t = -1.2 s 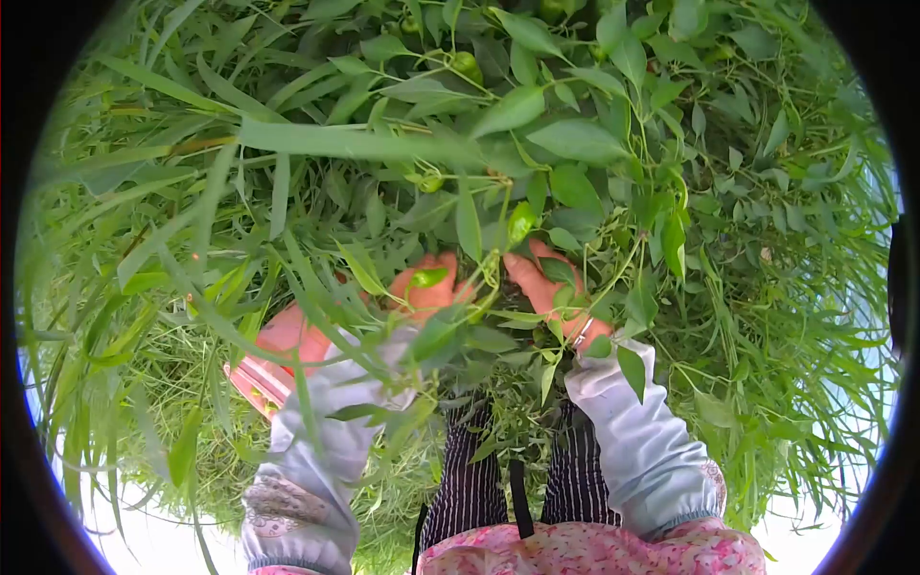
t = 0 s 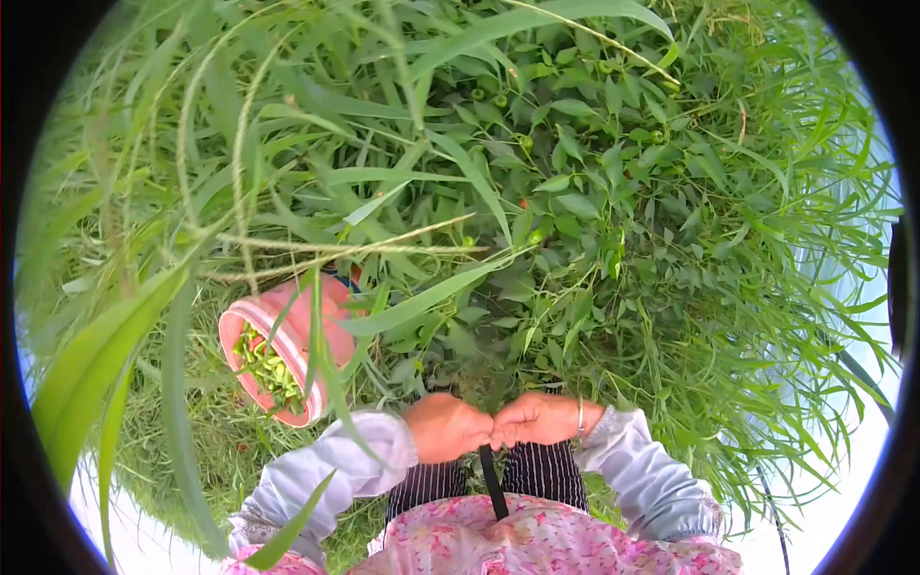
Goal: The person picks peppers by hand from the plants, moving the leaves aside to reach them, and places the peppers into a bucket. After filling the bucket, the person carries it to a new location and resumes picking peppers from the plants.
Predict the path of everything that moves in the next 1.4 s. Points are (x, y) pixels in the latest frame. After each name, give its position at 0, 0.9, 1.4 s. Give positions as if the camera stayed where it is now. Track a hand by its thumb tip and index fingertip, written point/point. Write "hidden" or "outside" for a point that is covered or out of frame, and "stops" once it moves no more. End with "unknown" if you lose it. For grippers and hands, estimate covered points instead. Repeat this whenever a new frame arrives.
left hand: (482, 439)/(477, 434) (259, 394)/(253, 379) (503, 402)/(508, 389)
right hand: (499, 436)/(494, 441) (270, 422)/(264, 397) (543, 175)/(563, 147)

